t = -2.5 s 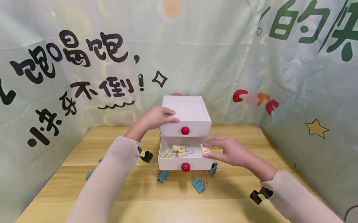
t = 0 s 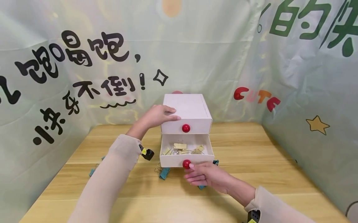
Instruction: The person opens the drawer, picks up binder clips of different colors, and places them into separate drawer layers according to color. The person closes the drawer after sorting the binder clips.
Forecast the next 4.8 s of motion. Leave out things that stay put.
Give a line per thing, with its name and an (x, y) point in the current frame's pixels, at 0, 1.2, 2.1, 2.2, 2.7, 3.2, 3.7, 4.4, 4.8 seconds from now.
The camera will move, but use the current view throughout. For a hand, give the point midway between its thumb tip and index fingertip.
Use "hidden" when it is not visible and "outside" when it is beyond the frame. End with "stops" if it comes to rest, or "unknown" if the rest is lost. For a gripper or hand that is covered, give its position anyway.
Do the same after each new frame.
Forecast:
white middle drawer with red knob: (187, 154) (186, 145) (185, 140) stops
right hand: (191, 169) (188, 153) (187, 143) (187, 145) (189, 155) (186, 154) (187, 154) (186, 153) (184, 161)

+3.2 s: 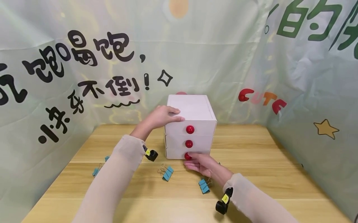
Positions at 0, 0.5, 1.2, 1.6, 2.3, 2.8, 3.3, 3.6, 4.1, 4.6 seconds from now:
white bottom drawer with red knob: (188, 154) (188, 154) (188, 154) (188, 157) (188, 168) stops
blue binder clip: (204, 186) (204, 186) (204, 186) (204, 186) (204, 186) (204, 186) (204, 186) (217, 194) stops
right hand: (190, 156) (191, 156) (189, 155) (188, 162) (189, 178) (196, 183) (208, 193) (214, 197) stops

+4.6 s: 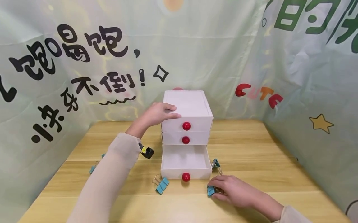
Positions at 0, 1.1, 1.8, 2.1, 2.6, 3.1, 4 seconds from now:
blue binder clip: (211, 191) (206, 176) (195, 161) (192, 163) stops
right hand: (213, 193) (208, 177) (198, 163) (195, 165) (194, 160) (202, 158) (216, 161)

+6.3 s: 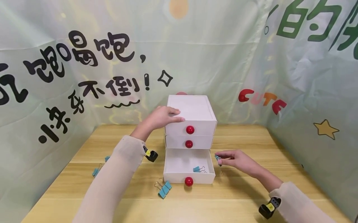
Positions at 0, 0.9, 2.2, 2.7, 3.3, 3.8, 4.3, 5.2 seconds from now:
blue binder clip: (218, 160) (208, 158) (183, 169) stops
right hand: (220, 158) (207, 159) (186, 164) (179, 172) (170, 186) (166, 193) (161, 195) (166, 188)

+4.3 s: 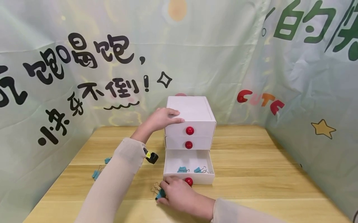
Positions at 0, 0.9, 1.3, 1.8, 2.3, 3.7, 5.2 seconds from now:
blue binder clip: (161, 195) (167, 187) (174, 182) (181, 170) (187, 162) (195, 162) (195, 162)
right hand: (162, 196) (167, 189) (173, 183) (180, 171) (185, 162) (200, 141) (204, 119)

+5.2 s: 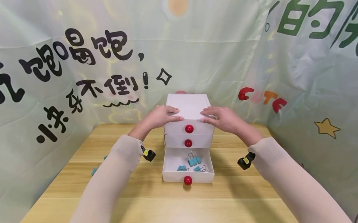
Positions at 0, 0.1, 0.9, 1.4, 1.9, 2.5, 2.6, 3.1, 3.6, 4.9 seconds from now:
blue binder clip: hidden hidden hidden (131, 163) (131, 163) (132, 163) (131, 163) (134, 164) (145, 157) (177, 161)
left hand: (184, 115) (184, 115) (172, 116) (156, 128) (146, 147) (136, 163) (134, 165) (136, 165) (148, 157) (181, 161)

